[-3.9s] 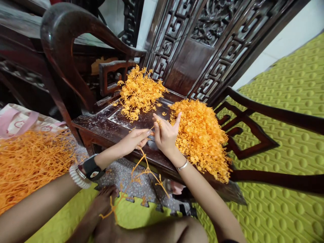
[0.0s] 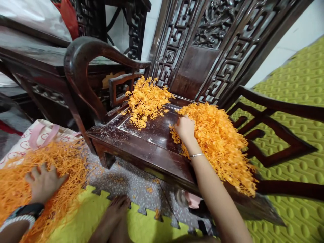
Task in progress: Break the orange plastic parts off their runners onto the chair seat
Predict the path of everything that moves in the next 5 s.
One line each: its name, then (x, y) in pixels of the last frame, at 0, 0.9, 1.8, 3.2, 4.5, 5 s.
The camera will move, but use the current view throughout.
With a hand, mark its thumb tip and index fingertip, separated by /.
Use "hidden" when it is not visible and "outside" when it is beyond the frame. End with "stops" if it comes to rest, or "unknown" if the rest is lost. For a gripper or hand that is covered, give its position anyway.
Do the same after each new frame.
branched orange plastic runner with flower parts: hidden hidden hidden (123, 115) (107, 118) (119, 119)
left hand: (96, 186)/(100, 187) (104, 185)/(108, 175) (138, 125)/(139, 125) (118, 130)/(128, 123) (89, 145)/(96, 125) unknown
right hand: (179, 123)/(178, 124) (176, 126)/(175, 121) (156, 122)/(156, 114) (143, 109)/(139, 98) (154, 99)/(153, 93) (154, 98)/(154, 95)

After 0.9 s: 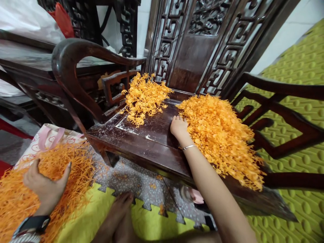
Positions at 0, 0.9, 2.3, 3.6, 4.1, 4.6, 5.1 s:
branched orange plastic runner with flower parts: hidden hidden (116, 113) (103, 117) (115, 118) (125, 119) (124, 123)
left hand: (104, 182)/(108, 172) (135, 122)/(136, 122) (113, 128)/(121, 120) (86, 144)/(91, 124) unknown
right hand: (176, 121)/(175, 116) (153, 118)/(153, 111) (142, 106)/(137, 96) (153, 95)/(152, 90) (153, 95)/(153, 92) (161, 104)/(164, 96) (173, 135)/(167, 129)

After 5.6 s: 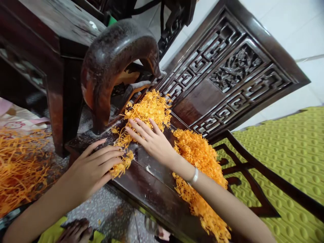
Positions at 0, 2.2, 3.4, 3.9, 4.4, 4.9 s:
branched orange plastic runner with flower parts: (123, 145) (130, 130) (130, 143) (129, 149) hidden hidden
left hand: (112, 166)/(125, 161) (135, 139)/(129, 128) (160, 148)/(142, 161) (181, 185)/(159, 208) unknown
right hand: (142, 139)/(128, 129) (138, 120)/(138, 107) (147, 120)/(148, 106) (149, 111)/(149, 103) (150, 111)/(152, 105) (129, 168)/(130, 148)

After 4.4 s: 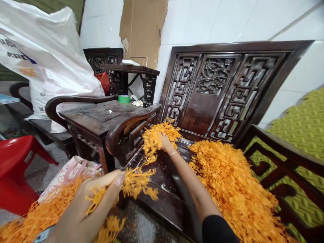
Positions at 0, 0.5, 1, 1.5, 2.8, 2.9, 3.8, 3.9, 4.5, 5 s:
branched orange plastic runner with flower parts: (126, 184) (119, 188) outside outside (193, 232) (189, 229) (154, 185) (149, 185) (145, 193) (148, 196)
left hand: (123, 179)/(122, 191) (114, 175)/(123, 189) (135, 190)/(136, 237) (164, 207)/outside outside outside (132, 173)/(141, 168) (134, 165)/(144, 158) (159, 196)/(159, 173) (169, 181)/(172, 182)
right hand: (154, 139)/(155, 134) (142, 186)/(141, 172) (236, 180)/(234, 178) (215, 239)/(206, 194) outside outside (179, 160)/(177, 158) (175, 159)/(174, 158) (170, 163)/(171, 163) (172, 161)/(172, 159)

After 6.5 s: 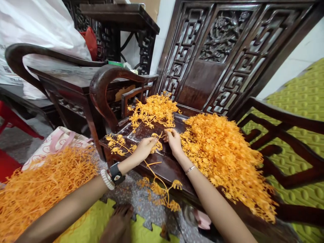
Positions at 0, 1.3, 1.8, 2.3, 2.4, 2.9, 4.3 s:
left hand: (158, 138)/(160, 143) (150, 131)/(149, 133) (153, 132)/(152, 136) (158, 132)/(150, 140) (158, 133)/(150, 141) (157, 138)/(149, 146) (153, 133)/(152, 139)
right hand: (166, 128)/(166, 131) (151, 139)/(148, 131) (153, 136)/(154, 140) (158, 129)/(160, 140) (158, 129)/(161, 140) (157, 129)/(159, 143) (188, 133)/(192, 132)

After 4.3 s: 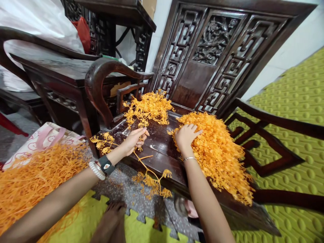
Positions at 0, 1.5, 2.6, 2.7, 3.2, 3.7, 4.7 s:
branched orange plastic runner with flower parts: (137, 157) (134, 158) (133, 160) (133, 160) (129, 144) (123, 151) hidden
left hand: (149, 129)/(147, 135) (152, 134)/(149, 142) (148, 132)/(147, 139) (148, 131)/(147, 139) (147, 113)/(155, 124) (141, 128)/(153, 136) unknown
right hand: (181, 130)/(185, 129) (152, 125)/(149, 129) (173, 129)/(176, 126) (169, 126)/(171, 123) (126, 160)/(125, 147) (129, 145)/(128, 131) (151, 195)/(134, 200)

